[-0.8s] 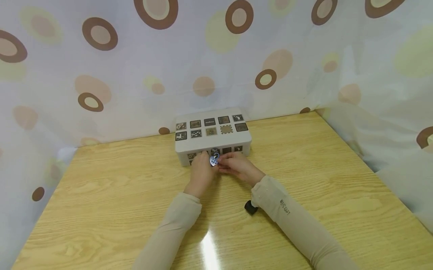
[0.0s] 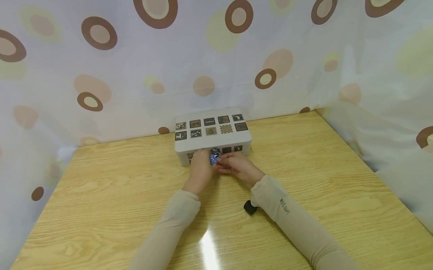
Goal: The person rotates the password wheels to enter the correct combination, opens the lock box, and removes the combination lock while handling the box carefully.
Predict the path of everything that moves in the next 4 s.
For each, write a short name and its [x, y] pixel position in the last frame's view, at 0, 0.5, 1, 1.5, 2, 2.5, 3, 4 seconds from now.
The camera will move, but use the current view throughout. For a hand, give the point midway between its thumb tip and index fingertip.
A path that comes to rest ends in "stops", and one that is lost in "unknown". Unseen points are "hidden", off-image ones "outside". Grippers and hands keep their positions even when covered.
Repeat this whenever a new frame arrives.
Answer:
small blue combination padlock: [214, 159] [215, 161] [217, 161] [225, 163] [241, 165] [256, 164] [266, 161] [271, 163]
left hand: [219, 159] [218, 162] [221, 163] [227, 163] [247, 166] [259, 165] [271, 163] [275, 164]
right hand: [223, 160] [223, 162] [225, 162] [233, 160] [248, 160] [262, 160] [272, 157] [276, 158]

